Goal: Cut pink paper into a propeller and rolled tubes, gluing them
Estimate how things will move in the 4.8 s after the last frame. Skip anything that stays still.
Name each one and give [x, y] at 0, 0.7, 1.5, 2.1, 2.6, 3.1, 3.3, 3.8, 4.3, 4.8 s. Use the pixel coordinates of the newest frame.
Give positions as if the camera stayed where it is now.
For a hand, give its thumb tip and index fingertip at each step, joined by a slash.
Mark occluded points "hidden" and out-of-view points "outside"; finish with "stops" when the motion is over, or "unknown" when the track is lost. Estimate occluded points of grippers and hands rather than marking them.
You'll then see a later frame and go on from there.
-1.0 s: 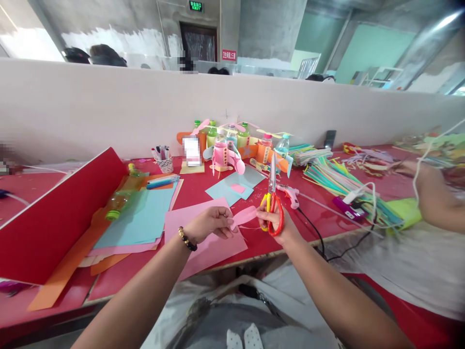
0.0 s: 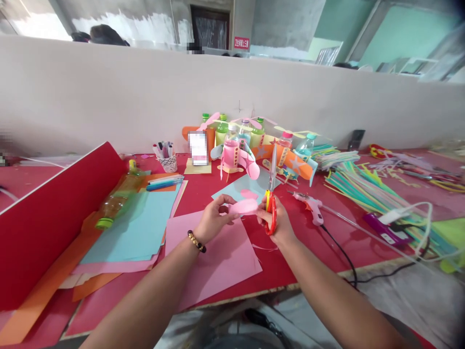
red and yellow scissors: [271, 194] [270, 196] [278, 193] [284, 192] [284, 192] [282, 193] [281, 193] [273, 196] stops
pink paper propeller: [245, 207] [247, 215] [234, 206] [239, 203] [237, 202] [239, 202] [241, 206] [246, 212] stops
left hand: [239, 215]/[235, 206] [243, 222]/[249, 212] [231, 207]/[226, 201] [219, 197]/[216, 201] [229, 204]/[230, 209] [236, 222]/[236, 209] [232, 212]/[233, 206] [236, 213]/[232, 211] [237, 216]/[232, 213] [236, 218]/[231, 215]
right hand: [256, 210]/[265, 204] [256, 212]/[265, 205] [262, 206]/[270, 203] [267, 204]/[274, 202] [267, 204]/[273, 202] [266, 204]/[273, 202] [264, 206]/[270, 203] [259, 211]/[265, 206] stops

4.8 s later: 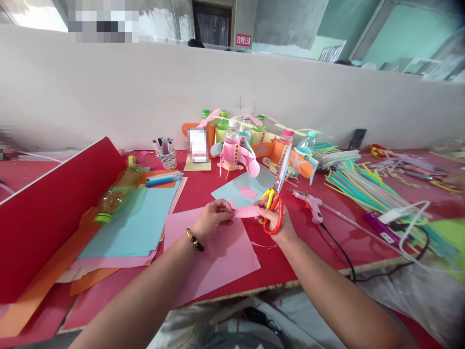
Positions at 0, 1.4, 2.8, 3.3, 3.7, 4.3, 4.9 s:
red and yellow scissors: [277, 193] [279, 192] [264, 201] [272, 195] [267, 197] [263, 201] [258, 204]
pink paper propeller: [246, 211] [248, 212] [247, 215] [247, 218] [245, 223] [244, 222] [240, 231]
left hand: [236, 215]/[230, 211] [237, 214]/[233, 213] [241, 218]/[239, 221] [242, 224]/[241, 226] [245, 224]/[242, 233] [245, 224]/[241, 233] [249, 223]/[245, 230]
right hand: [260, 210]/[266, 202] [261, 208]/[266, 201] [252, 214]/[260, 207] [258, 208]/[265, 205] [254, 212]/[262, 207] [252, 214]/[257, 210] [245, 218]/[255, 213]

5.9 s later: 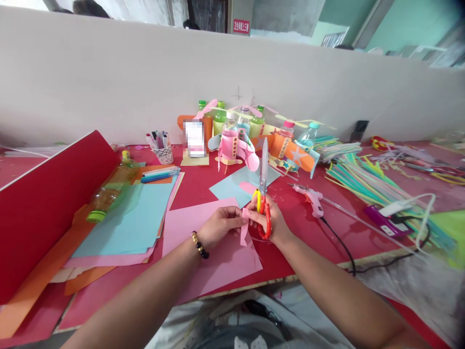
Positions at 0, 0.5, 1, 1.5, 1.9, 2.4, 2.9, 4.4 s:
red and yellow scissors: [262, 194] [264, 193] [256, 197] [256, 197] [251, 200] [250, 210] hidden [262, 248]
pink paper propeller: [244, 227] [247, 224] [240, 211] [236, 206] [233, 208] [224, 205] [230, 218] [230, 222]
left hand: [249, 220]/[243, 223] [250, 230]/[243, 223] [244, 217]/[237, 212] [240, 211]/[236, 207] [228, 199]/[226, 203] [220, 194]/[218, 197] [230, 205]/[226, 207] [232, 208]/[227, 211]
right hand: [249, 212]/[256, 205] [250, 210]/[258, 203] [246, 217]/[253, 207] [244, 217]/[253, 207] [245, 219]/[252, 212] [253, 222]/[255, 227] unknown

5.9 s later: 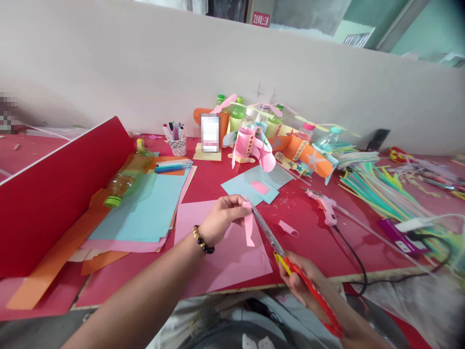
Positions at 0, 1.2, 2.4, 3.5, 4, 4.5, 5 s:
red and yellow scissors: [282, 255] [294, 267] [297, 271] [298, 272] [298, 269] [301, 257] [281, 213]
pink paper propeller: [248, 224] [244, 236] [240, 242] [241, 244] [243, 230] [245, 215] [252, 217]
left hand: [253, 210]/[246, 212] [252, 225]/[243, 224] [249, 233]/[241, 231] [250, 235]/[242, 232] [250, 217]/[246, 216] [246, 203]/[240, 203] [249, 206]/[245, 204]
right hand: [292, 273]/[291, 279] [294, 285]/[305, 288] [298, 286]/[312, 292] [299, 291]/[314, 294] [310, 288]/[304, 292] [301, 279]/[297, 279] [264, 231]/[268, 231]

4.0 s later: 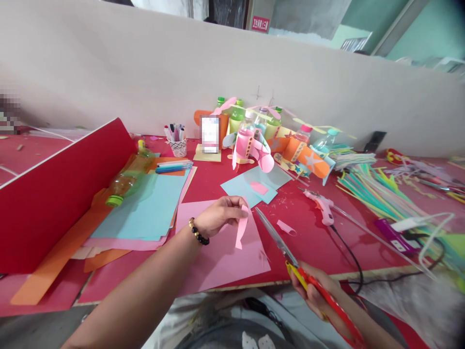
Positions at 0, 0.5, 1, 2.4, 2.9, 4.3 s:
red and yellow scissors: [294, 264] [297, 251] [278, 211] hidden [315, 225] [318, 226]
pink paper propeller: [241, 228] [243, 214] [250, 215] [247, 202] stops
left hand: [249, 215]/[244, 214] [245, 202]/[239, 202] [248, 205]/[244, 203] [243, 200]/[237, 199] stops
right hand: [306, 282]/[301, 288] [297, 275]/[294, 276] [262, 229]/[266, 229] unknown

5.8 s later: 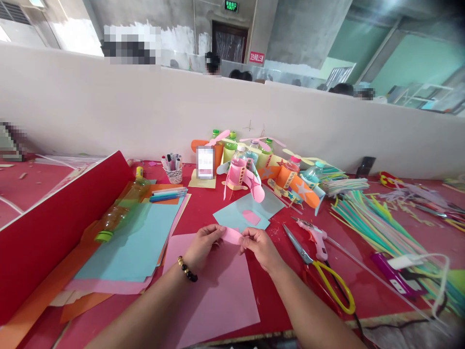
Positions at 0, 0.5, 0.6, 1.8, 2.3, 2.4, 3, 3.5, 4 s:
pink paper propeller: [232, 236] [235, 232] [231, 230] [249, 229] [255, 212] [255, 214] stops
left hand: [224, 228]/[224, 236] [226, 231]/[222, 240] [225, 229]/[219, 238] [230, 233]/[223, 243] [223, 225]/[222, 232] [222, 225]/[222, 232] [226, 237]/[227, 231] [225, 248]/[233, 237] [227, 250]/[233, 237]
right hand: [241, 238]/[242, 243] [247, 231]/[249, 222] [245, 234]/[252, 224] [266, 220]/[269, 217] [269, 217]/[273, 213] [267, 218]/[271, 213] [261, 224]/[262, 216] [249, 244]/[246, 235] outside/[241, 291]

